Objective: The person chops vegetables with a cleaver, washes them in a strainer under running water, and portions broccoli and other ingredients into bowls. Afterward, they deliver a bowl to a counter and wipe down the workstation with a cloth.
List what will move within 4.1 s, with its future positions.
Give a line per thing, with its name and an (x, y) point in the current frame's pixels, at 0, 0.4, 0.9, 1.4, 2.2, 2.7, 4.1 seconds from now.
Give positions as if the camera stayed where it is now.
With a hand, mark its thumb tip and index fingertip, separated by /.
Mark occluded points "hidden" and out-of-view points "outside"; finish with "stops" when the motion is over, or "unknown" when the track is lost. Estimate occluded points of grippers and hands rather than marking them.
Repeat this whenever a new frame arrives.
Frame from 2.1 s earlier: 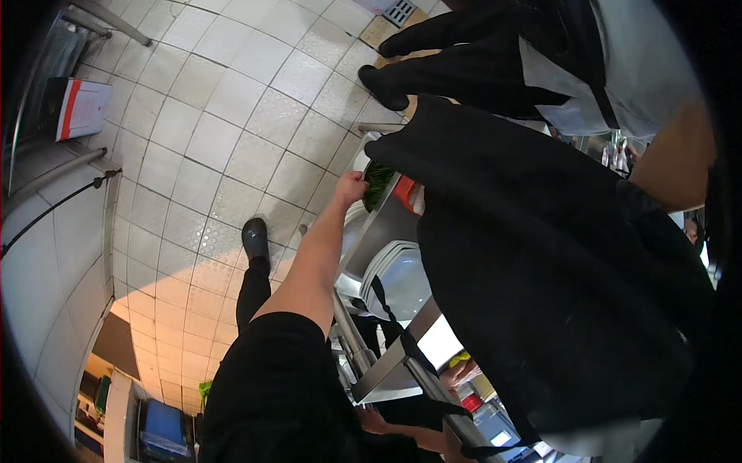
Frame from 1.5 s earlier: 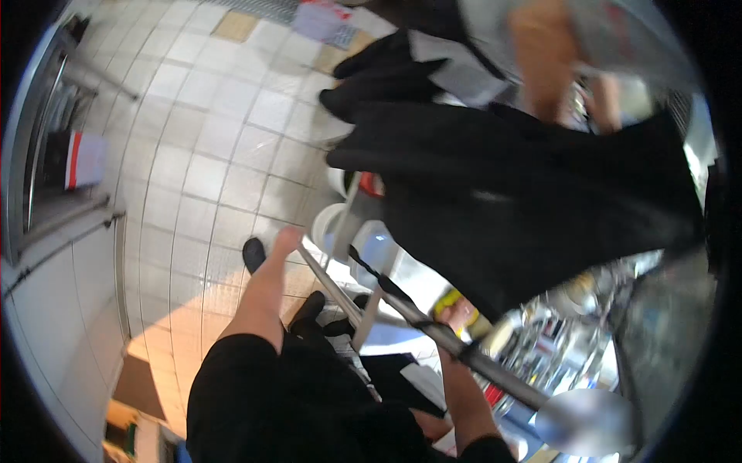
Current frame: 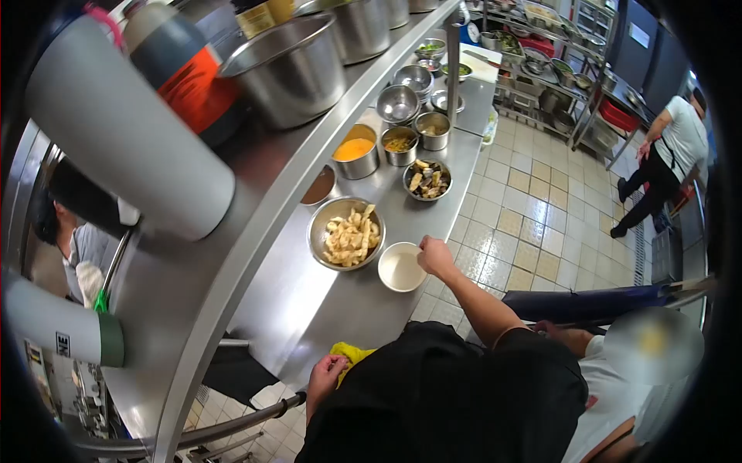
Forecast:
white paper bowl: (401, 267) (400, 256) (501, 149) (499, 106) (478, 87) stops
large steel mixing bowl: (430, 49) (430, 49) (430, 49) (430, 49) (430, 49) (439, 45) (460, 54)
left hand: (344, 360)/(345, 360) (393, 314)/(390, 310) (508, 193)/(507, 192) (512, 119)/(511, 120) (482, 64)/(481, 66) (499, 67)/(497, 68) (505, 47)/(504, 49)
right hand: (422, 253)/(423, 250) (416, 234)/(415, 233) (519, 144)/(514, 142) (512, 104)/(510, 104) (459, 48)/(458, 55) (448, 47)/(444, 49) outside

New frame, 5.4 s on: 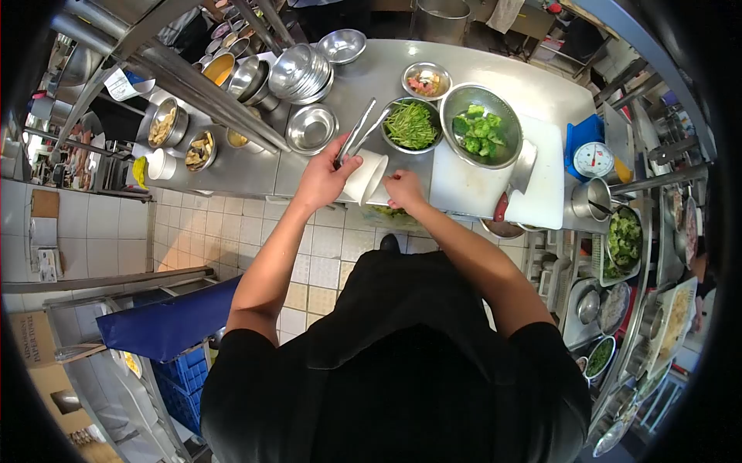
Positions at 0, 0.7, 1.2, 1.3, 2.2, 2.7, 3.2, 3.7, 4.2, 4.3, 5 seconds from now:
white paper bowl: (366, 176) (363, 196) (404, 198) (441, 201) (467, 193) stops
metal tongs: (359, 132) (360, 137) (349, 165) (392, 160) (476, 180) (482, 124) (482, 185) (484, 122) (476, 192) (476, 166) (464, 196)
left hand: (360, 160)/(351, 137) (362, 165)/(349, 143) (355, 186)/(346, 174) (387, 181)/(380, 164) (462, 181)/(460, 176) (472, 135)/(465, 129) (471, 184)/(475, 197) (483, 143)/(480, 136) (463, 193)/(460, 182) (472, 176)/(467, 165) (447, 200)/(456, 187)
right hand: (377, 176)/(390, 182) (364, 170)/(355, 144) (434, 193)/(429, 182) (470, 204)/(467, 193) (499, 209)/(501, 208) stops

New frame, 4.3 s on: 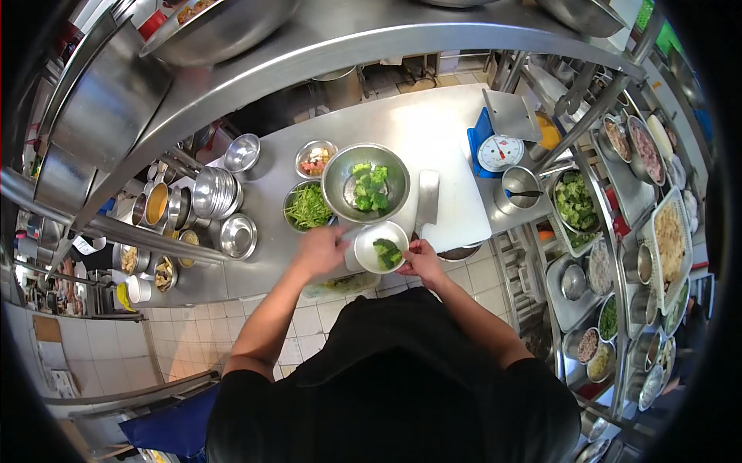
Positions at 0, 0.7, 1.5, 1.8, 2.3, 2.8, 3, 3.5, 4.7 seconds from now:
metal tongs: (351, 231) (352, 260) (343, 210) (364, 253) (358, 196) (344, 190) (353, 184) (360, 238) (362, 195)
left hand: (348, 242)/(345, 233) (337, 269)/(344, 255) (330, 221)/(334, 213) (341, 262)/(346, 246) (342, 216)/(344, 210) (334, 211)/(334, 195) (349, 202)/(349, 195) (348, 243)/(347, 238) (352, 212)/(345, 207)

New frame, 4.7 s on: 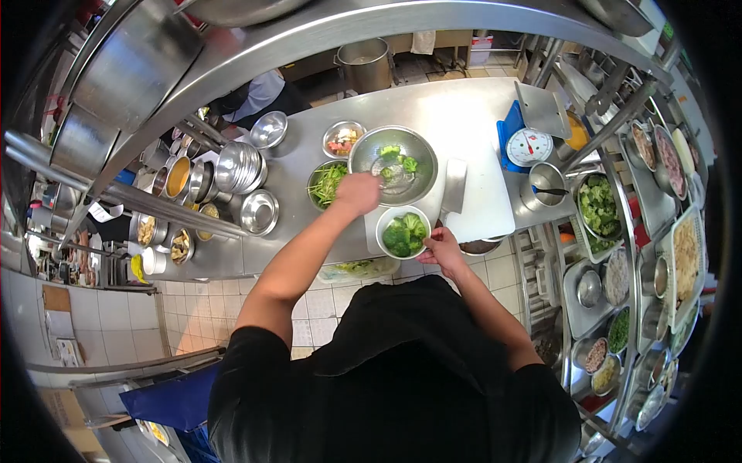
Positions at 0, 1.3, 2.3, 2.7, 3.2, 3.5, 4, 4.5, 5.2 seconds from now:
white paper bowl: (403, 233) (403, 234) (372, 256) (369, 279) (291, 276) (281, 262) (277, 259) stops
metal tongs: (390, 177) (350, 190) stops
small steel dish of chopped aromatics: (344, 139) (292, 151) (114, 260) (95, 242) (95, 242) (95, 242) hidden hidden hidden
steel bowl of eggplant pieces: (181, 245) (181, 245) (181, 245) (181, 245) (180, 245) (172, 254) (116, 248) (142, 213) (128, 215)
left hand: (379, 193)/(372, 188) (289, 162)/(291, 163) (138, 260)/(141, 260) (124, 267)/(128, 265) (178, 257)/(183, 260) (168, 264)/(172, 264) (116, 259)/(118, 258) (141, 226)/(146, 228) (143, 260)/(144, 258)
right hand: (425, 238)/(430, 235) (422, 244)/(423, 241) (379, 270)/(381, 265) (369, 300)/(369, 298) (296, 294)/(299, 290) (287, 277)/(290, 273) (278, 275)/(284, 271) stops

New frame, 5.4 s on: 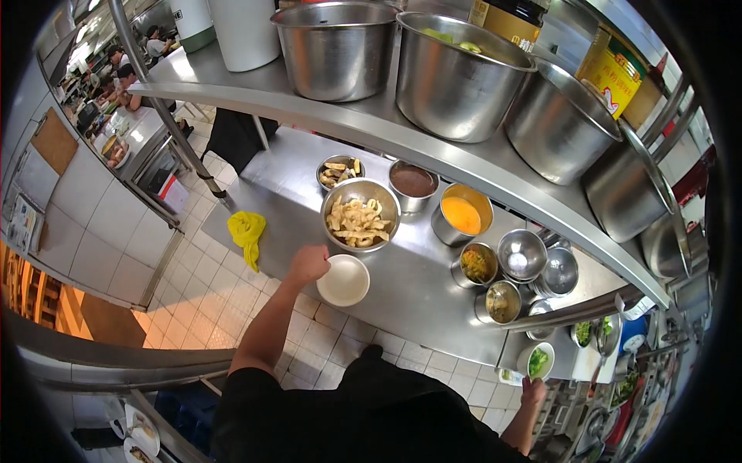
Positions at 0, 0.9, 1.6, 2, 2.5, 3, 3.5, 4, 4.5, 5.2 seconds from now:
white paper bowl: (537, 361) (539, 359) (567, 366) (586, 375) (595, 373) stops
metal tongs: hidden hidden (631, 354) (615, 347) (617, 330) (625, 365) (624, 333) (619, 362) (615, 333) (611, 374)
white paper bowl: (343, 280) (313, 158) (313, 158) hidden hidden hidden hidden hidden hidden hidden
left hand: (324, 262)/(324, 258) (282, 194)/(267, 189) (606, 363)/(604, 359) (606, 348)/(606, 340) (611, 328)/(607, 324) (608, 367)/(612, 359) (614, 332)/(616, 324) (607, 361)/(607, 356) (607, 332)/(603, 329) (598, 376)/(601, 370)
right hand: (539, 377)/(536, 376) (540, 376)/(539, 372) (567, 379)/(568, 378) (585, 388)/(586, 387) (597, 385)/(597, 382) (598, 381)/(598, 377) stops

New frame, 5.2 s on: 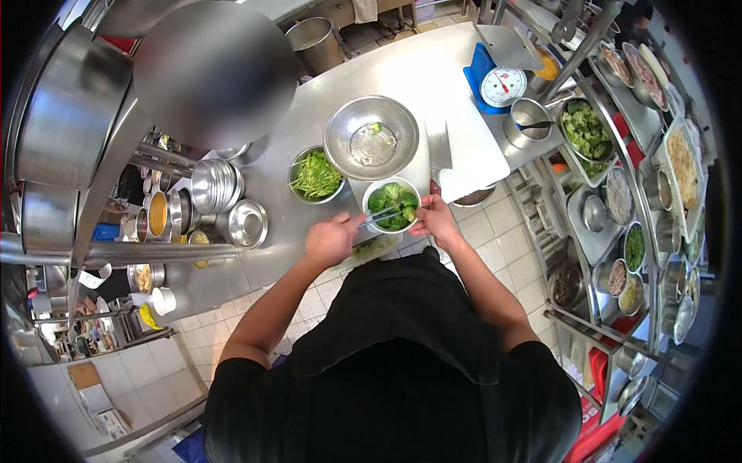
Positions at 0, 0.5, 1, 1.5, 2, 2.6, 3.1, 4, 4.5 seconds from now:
white paper bowl: (391, 205) (391, 205) (390, 206) (389, 207) (391, 207) (439, 137) (296, 75) (281, 119) (281, 119)
large steel mixing bowl: (371, 138) (371, 138) (371, 138) (371, 138) (371, 138) (370, 136) (315, 211) (267, 349) (261, 353)
metal tongs: (377, 216) (377, 215) (362, 185) (359, 141) (344, 171) (387, 150) (339, 227) (287, 351) (281, 353)
small empty steel bowl: (235, 150) (235, 150) (235, 150) (235, 150) (235, 150) (235, 150) (235, 150) (234, 139) (193, 141)
left hand: (351, 235)/(362, 217) (355, 226)/(362, 215) (345, 204)/(351, 189) (342, 155)/(344, 146) (334, 192)/(329, 172) (370, 169)/(372, 172) (311, 245)/(317, 239) (306, 366)/(306, 363) (297, 371)/(299, 367)
right hand: (416, 211)/(420, 203) (419, 211)/(421, 205) (417, 210)/(421, 204) (414, 211)/(419, 206) (415, 211)/(419, 217) (472, 137)/(470, 145) (315, 68)/(315, 74) (240, 140)/(245, 147) (207, 136)/(212, 140)

